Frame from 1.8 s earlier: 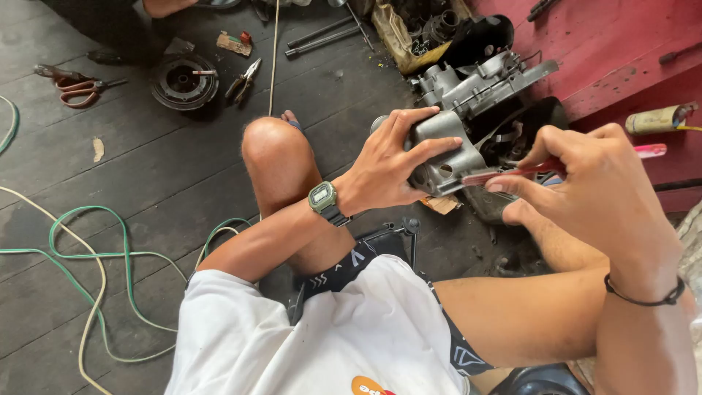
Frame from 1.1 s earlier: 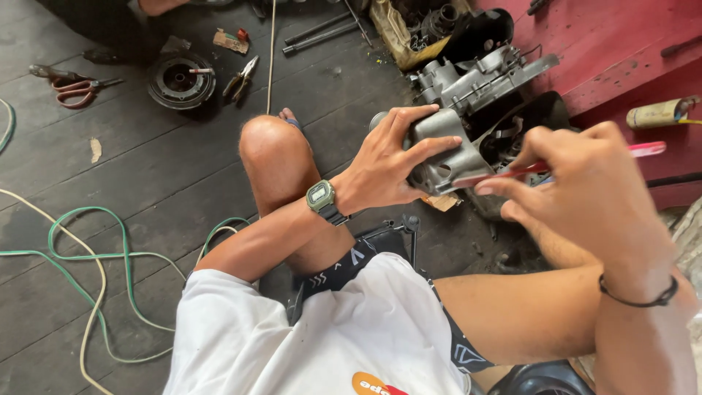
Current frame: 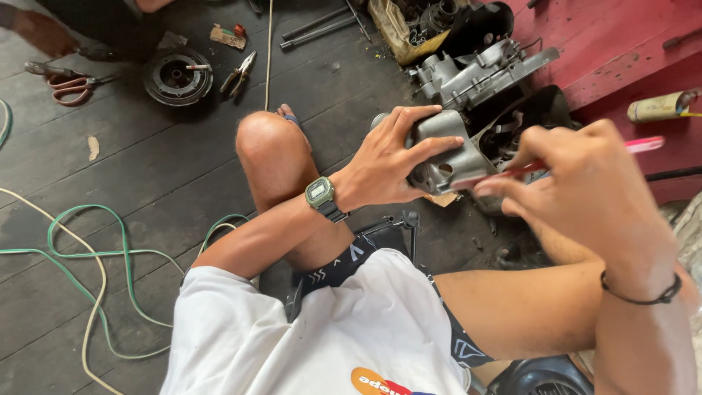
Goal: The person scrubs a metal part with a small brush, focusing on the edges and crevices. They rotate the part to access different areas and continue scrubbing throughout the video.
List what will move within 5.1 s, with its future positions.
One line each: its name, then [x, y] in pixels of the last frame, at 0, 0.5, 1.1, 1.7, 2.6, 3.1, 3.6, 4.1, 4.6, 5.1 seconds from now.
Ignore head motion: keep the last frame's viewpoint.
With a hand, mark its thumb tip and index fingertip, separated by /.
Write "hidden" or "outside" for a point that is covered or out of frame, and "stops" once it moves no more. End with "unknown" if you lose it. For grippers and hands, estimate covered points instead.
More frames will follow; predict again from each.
gray metal engine cover: [442, 151] [442, 154] [444, 152] [441, 148] [442, 148] [438, 148] [438, 152] [433, 154] [435, 168] [449, 162]
red toothbrush: [535, 168] [524, 173] [522, 174] [531, 168] [531, 167] [541, 163] [520, 176] [514, 180] [522, 197] [569, 188]
left hand: [435, 181]/[457, 138] [443, 183]/[460, 139] [427, 177]/[460, 138] [433, 174]/[458, 133] [439, 174]/[457, 133] [435, 177]/[456, 135] [431, 196]/[456, 140] [423, 177]/[450, 143] [426, 194]/[460, 159] [429, 192]/[476, 152]
right hand: [480, 193]/[528, 180] [470, 197]/[514, 185] [469, 196]/[514, 184] [470, 190]/[522, 178] [473, 190]/[521, 175] [484, 184]/[537, 177] [469, 202]/[515, 186] [455, 197]/[502, 188] [468, 215]/[511, 204] [513, 200]/[547, 195]

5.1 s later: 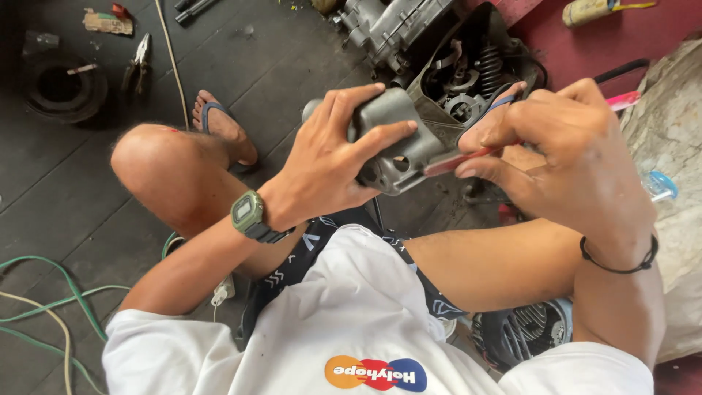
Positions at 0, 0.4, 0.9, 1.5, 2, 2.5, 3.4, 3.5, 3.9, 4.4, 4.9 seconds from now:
gray metal engine cover: [386, 139] [402, 97] [381, 98] [379, 96] [379, 100] [378, 96] [375, 96] [377, 95] stops
red toothbrush: [511, 143] [515, 117] [476, 108] [475, 110] [489, 95] [467, 110] [458, 113] [475, 102] [500, 86] [470, 102] [495, 84]
left hand: [375, 175]/[410, 123] [406, 157]/[431, 80] [399, 131]/[403, 79] [402, 134]/[404, 79] [391, 135]/[401, 80] [391, 135]/[401, 79] [398, 140]/[398, 81] [380, 135]/[400, 79] [376, 133]/[400, 77] [386, 135]/[398, 79] [387, 129]/[397, 74]
right hand: [459, 166]/[491, 155] [458, 133]/[490, 134] [414, 142]/[466, 125] [409, 146]/[463, 123] [419, 141]/[483, 112] [404, 147]/[453, 123] [396, 158]/[444, 129] [409, 150]/[463, 122] [424, 142]/[491, 108] [403, 149]/[458, 119] [434, 129]/[487, 103]

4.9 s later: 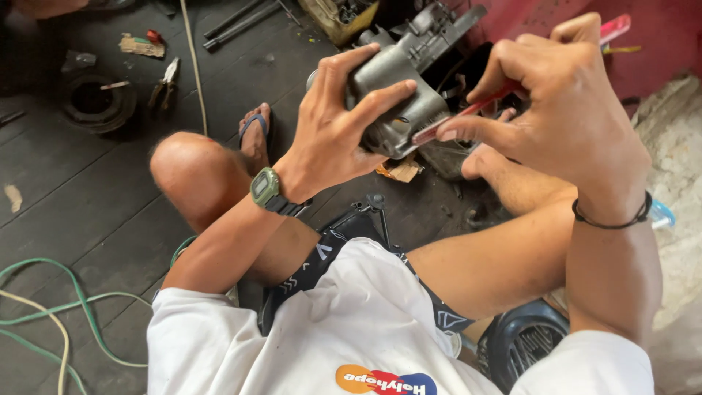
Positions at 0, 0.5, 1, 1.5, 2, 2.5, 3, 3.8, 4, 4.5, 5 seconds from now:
red toothbrush: [501, 92] [471, 106] [489, 91] [478, 106] [496, 101] [490, 105] [490, 100] [488, 103] [488, 100] [475, 108] [488, 99]
left hand: [397, 135]/[408, 82] [385, 144]/[404, 88] [389, 137]/[402, 80] [392, 137]/[405, 87] [385, 162]/[410, 91] [390, 152]/[411, 92] [389, 142]/[406, 84] [391, 145]/[408, 90] [393, 140]/[406, 86] [404, 140]/[409, 89] [388, 132]/[402, 80]
right hand: [443, 134]/[494, 110] [421, 149]/[462, 126] [437, 135]/[481, 110] [429, 161]/[468, 127] [445, 153]/[481, 119] [438, 156]/[481, 126] [432, 164]/[476, 116] [434, 157]/[475, 123] [430, 156]/[477, 118] [421, 157]/[466, 125] [423, 145]/[474, 112]

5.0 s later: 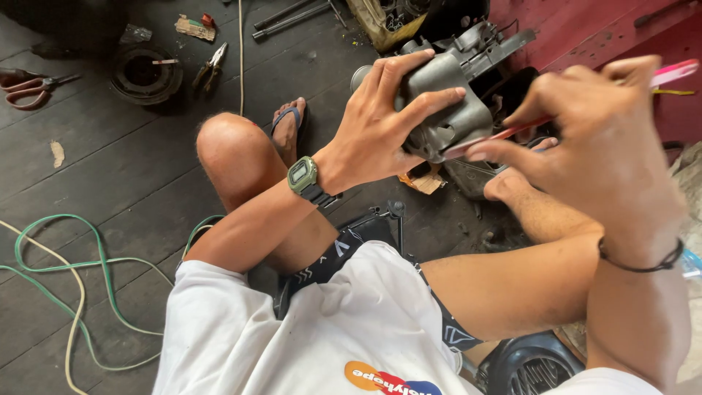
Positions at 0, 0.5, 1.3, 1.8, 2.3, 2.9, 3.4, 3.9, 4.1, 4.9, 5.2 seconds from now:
gray metal engine cover: [435, 105] [440, 115] [436, 113] [435, 105] [437, 108] [439, 114] [436, 104] [417, 86] stops
red toothbrush: [543, 121] [548, 120] [534, 124] [556, 111] [538, 125] [533, 126] [559, 111] [512, 134] [537, 126] [515, 161] [513, 162]
left hand: [431, 140]/[459, 90] [435, 151]/[463, 100] [435, 150]/[459, 98] [428, 141]/[457, 90] [446, 143]/[460, 93] [439, 150]/[464, 102] [431, 138]/[461, 91] [436, 114]/[440, 79] [420, 112]/[438, 78] [436, 106]/[436, 75] [428, 110]/[438, 79]
right hand: [468, 157]/[526, 132] [481, 164]/[530, 135] [467, 166]/[515, 135] [479, 151]/[545, 130] [462, 158]/[520, 138] [457, 164]/[513, 143] [486, 148]/[548, 123] [445, 163]/[498, 141] [466, 147]/[511, 140] [461, 163]/[474, 163] [459, 165]/[477, 167]

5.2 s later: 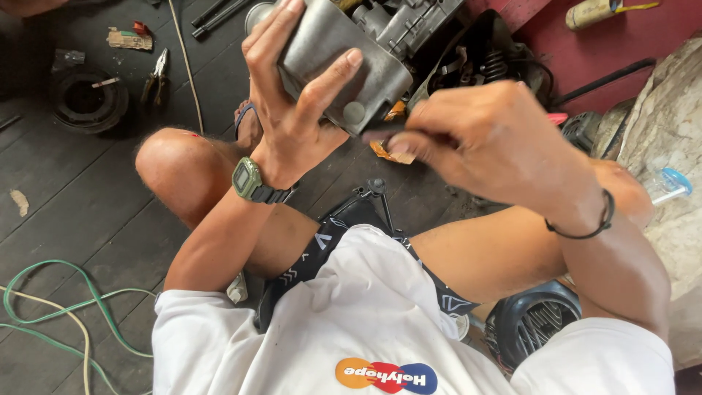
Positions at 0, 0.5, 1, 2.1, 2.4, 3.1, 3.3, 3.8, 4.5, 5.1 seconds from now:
gray metal engine cover: [341, 65] [338, 63] [336, 64] [335, 63] [339, 64] [337, 62] [337, 63] [337, 63] [339, 62] [358, 65]
red toothbrush: [452, 128] [444, 131] [454, 117] [451, 121] [453, 122] [452, 119] [453, 118] [442, 131] [458, 115] [486, 86]
left hand: [366, 90]/[359, 56] [373, 84]/[354, 55] [370, 85]/[351, 53] [376, 89]/[349, 53] [360, 86]/[353, 53] [357, 83]/[353, 52] [364, 84]/[352, 52] [359, 84]/[353, 54] [352, 93]/[357, 50] [379, 96]/[373, 43]
right hand: [399, 143]/[419, 141] [393, 148]/[415, 144] [403, 126]/[427, 125] [395, 135]/[423, 131] [401, 135]/[419, 131] [398, 130]/[421, 129] [401, 129]/[417, 127] [388, 145]/[409, 142] [404, 125]/[424, 123] [422, 93]/[453, 76]

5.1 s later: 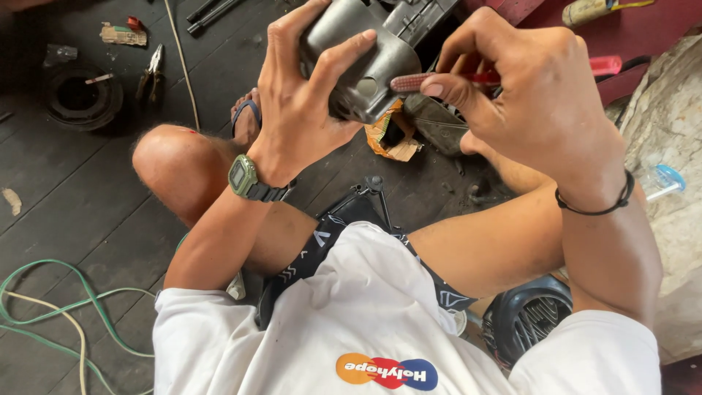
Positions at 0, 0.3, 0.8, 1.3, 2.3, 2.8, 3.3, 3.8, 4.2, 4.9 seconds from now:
gray metal engine cover: [356, 57] [362, 65] [372, 77] [370, 75] [371, 71] [367, 65] [367, 64] [372, 68] [372, 71] [369, 81]
red toothbrush: [486, 77] [463, 84] [459, 86] [467, 83] [473, 81] [468, 79] [466, 82] [472, 82] [480, 73] [499, 65]
left hand: [378, 88]/[371, 34] [391, 102]/[376, 39] [396, 115]/[389, 52] [400, 117]/[387, 52] [393, 111]/[385, 50] [397, 103]/[381, 43] [393, 95]/[385, 43] [392, 101]/[392, 52] [391, 105]/[393, 57] [373, 109]/[401, 69]
right hand: [421, 84]/[453, 66] [401, 97]/[420, 82] [399, 101]/[427, 93] [410, 99]/[439, 89] [415, 101]/[442, 89] [416, 109]/[441, 93] [420, 117]/[442, 98] [422, 119]/[445, 100] [427, 106]/[457, 89] [439, 93]/[466, 80]

